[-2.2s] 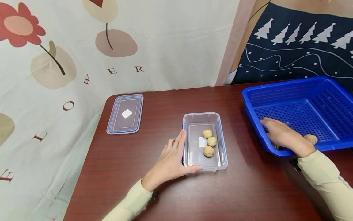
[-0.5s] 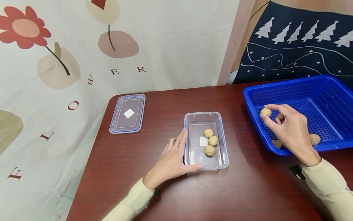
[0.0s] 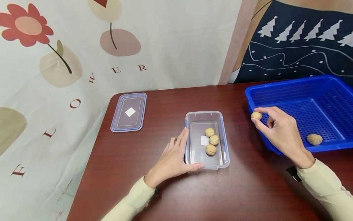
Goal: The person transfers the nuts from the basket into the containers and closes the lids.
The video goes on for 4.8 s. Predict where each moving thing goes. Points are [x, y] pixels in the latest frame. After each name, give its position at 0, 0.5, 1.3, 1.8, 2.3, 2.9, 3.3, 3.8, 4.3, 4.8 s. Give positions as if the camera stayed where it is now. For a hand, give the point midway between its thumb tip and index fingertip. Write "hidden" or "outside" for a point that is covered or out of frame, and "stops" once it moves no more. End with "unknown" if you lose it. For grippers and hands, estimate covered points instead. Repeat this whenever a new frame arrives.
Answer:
small walnut: [256, 116] [242, 119] [221, 129] [211, 137] [205, 141] [198, 139] stops
right hand: [250, 117] [237, 120] [217, 130] [205, 138] [203, 141] [208, 140] [218, 135] [230, 131] [242, 125] [254, 122]

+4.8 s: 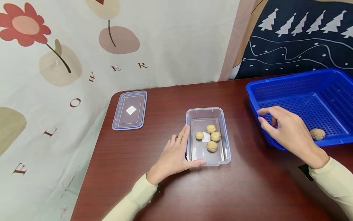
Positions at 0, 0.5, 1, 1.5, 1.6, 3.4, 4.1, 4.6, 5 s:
large round walnut: [290, 138] [290, 138] [290, 138] [290, 138] [290, 138] [291, 136] [285, 121] [284, 115] [285, 116]
right hand: [255, 118] [261, 115] [267, 118] [269, 120] [270, 121] [285, 139] [277, 122] [278, 116] [280, 116]

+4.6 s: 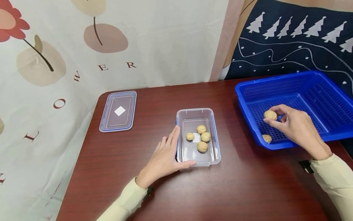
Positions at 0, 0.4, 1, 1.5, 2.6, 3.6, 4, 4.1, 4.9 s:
large round walnut: [270, 115] [271, 116] [269, 115] [268, 114] [257, 112] [240, 113] [232, 117] [231, 118] [217, 126]
right hand: [265, 117] [267, 117] [265, 115] [264, 114] [251, 113] [235, 114] [227, 118] [225, 120] [211, 126]

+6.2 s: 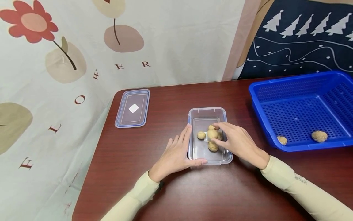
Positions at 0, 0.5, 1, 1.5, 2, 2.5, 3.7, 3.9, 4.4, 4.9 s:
large round walnut: [212, 134] [205, 136] stops
right hand: [208, 133] [214, 132] [226, 127] [241, 123] [259, 118] [272, 119] [274, 132] [274, 134] [276, 141] [274, 137]

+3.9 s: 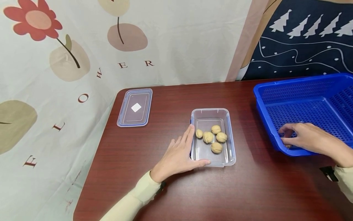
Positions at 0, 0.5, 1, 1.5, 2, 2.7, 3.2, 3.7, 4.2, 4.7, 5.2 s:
oval walnut: [288, 144] [286, 141] [285, 138] [285, 131] [285, 122] [276, 118] [271, 119] [262, 122] [253, 124] [240, 127] [230, 132]
right hand: [278, 137] [280, 144] [278, 140] [278, 131] [279, 122] [269, 119] [265, 121] [255, 123] [246, 126] [234, 130] [224, 134]

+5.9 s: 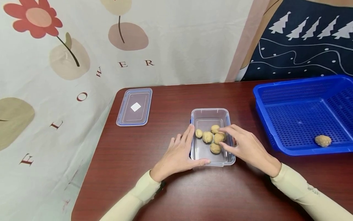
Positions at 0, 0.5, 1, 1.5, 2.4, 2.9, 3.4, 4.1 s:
right hand: [216, 138] [218, 139] [225, 135] [237, 133] [260, 121] [269, 120] [279, 121] [287, 127]

